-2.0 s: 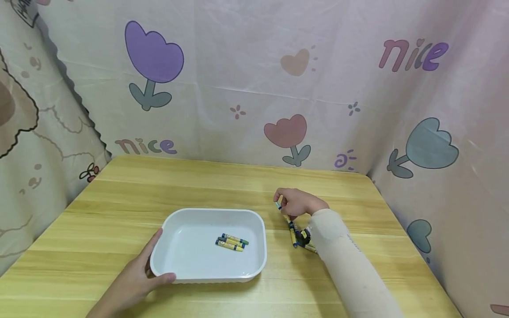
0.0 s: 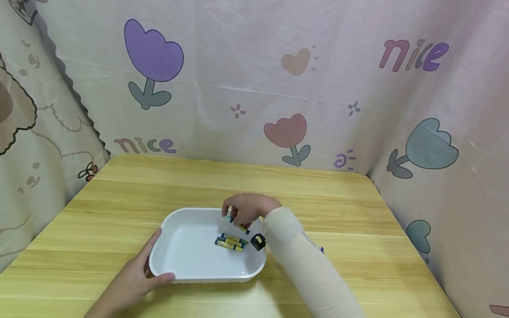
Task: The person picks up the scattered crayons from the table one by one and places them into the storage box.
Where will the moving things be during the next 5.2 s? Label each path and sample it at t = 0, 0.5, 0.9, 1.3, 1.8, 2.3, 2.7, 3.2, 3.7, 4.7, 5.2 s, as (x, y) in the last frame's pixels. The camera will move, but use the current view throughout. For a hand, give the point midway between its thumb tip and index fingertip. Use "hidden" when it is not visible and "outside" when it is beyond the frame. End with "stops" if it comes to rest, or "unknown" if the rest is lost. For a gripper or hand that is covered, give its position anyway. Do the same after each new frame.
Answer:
light teal crayon with yellow wrapper: (239, 226) (234, 234) stops
right hand: (223, 224) (218, 234) (219, 237) (219, 238) (220, 237) (219, 235) (217, 230) (229, 215) (262, 204) (289, 224) (287, 215)

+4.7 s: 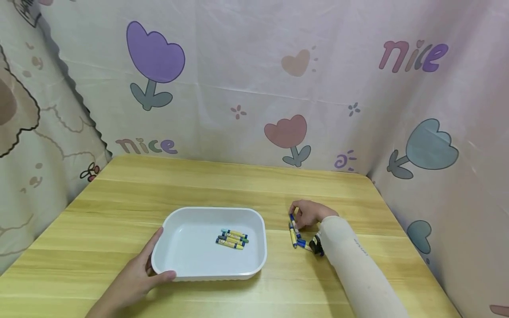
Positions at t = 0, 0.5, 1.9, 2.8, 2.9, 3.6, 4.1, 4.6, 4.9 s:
dark blue crayon with yellow wrapper: (295, 225) (295, 220) (271, 210) (247, 214) (244, 215) (229, 233) (226, 242) (227, 243) (217, 264)
right hand: (289, 224) (287, 215) (259, 205) (232, 211) (229, 213) (214, 231) (214, 242) (213, 245) (215, 241)

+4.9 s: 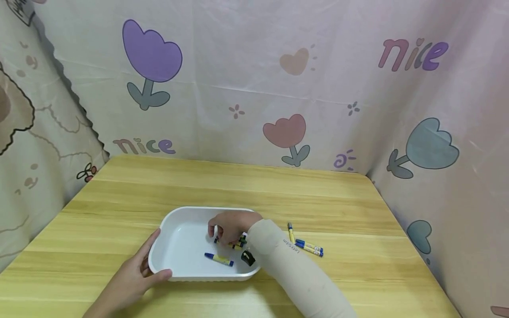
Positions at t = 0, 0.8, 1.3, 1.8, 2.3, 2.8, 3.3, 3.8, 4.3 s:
gray crayon with yellow wrapper: (291, 234) (291, 234) (291, 234) (291, 234) (291, 234) (291, 235) (291, 235) (291, 227) (287, 221)
right hand: (213, 242) (224, 215) (248, 205) (272, 210) (282, 222) (285, 229) (284, 229) (283, 218) (276, 212)

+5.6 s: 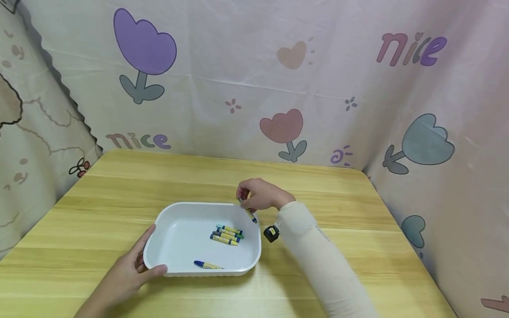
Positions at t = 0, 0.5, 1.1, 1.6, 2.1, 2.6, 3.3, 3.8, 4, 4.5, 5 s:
gray crayon with yellow wrapper: (248, 212) (234, 215) (224, 225) (220, 238) (217, 244) (209, 257) stops
right hand: (234, 205) (219, 210) (207, 225) (201, 239) (199, 247) (204, 239) (216, 222) (242, 209) (258, 208) (289, 224) (296, 238)

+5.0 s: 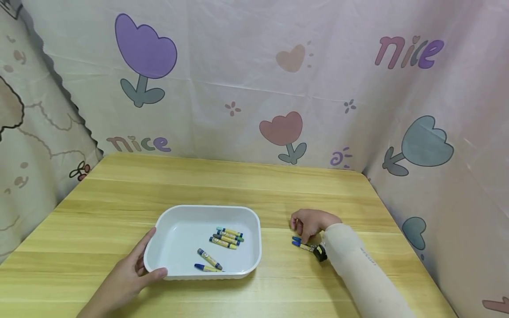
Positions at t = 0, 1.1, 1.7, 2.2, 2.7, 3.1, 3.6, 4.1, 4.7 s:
dark teal-blue crayon with yellow wrapper: (306, 243) (299, 230) (291, 222) (282, 218) (273, 217) (262, 215) (250, 218) (241, 221) (229, 230)
right hand: (296, 240) (288, 225) (279, 217) (270, 212) (260, 211) (248, 210) (235, 214) (225, 218) (214, 229)

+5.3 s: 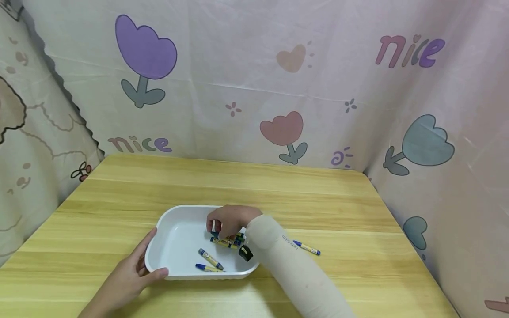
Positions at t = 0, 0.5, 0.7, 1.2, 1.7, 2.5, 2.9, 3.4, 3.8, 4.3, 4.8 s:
dark teal-blue crayon with yellow wrapper: (224, 239) (224, 243) (222, 253) stops
bright blue crayon with yellow wrapper: (307, 248) (307, 248) (307, 248) (307, 248) (307, 248) (307, 248) (307, 248) (308, 247) (307, 244) (304, 238) (297, 228)
right hand: (209, 240) (211, 244) (210, 243) (209, 227) (228, 214) (275, 219) (288, 230) (295, 243) (296, 241) (293, 234) (284, 221)

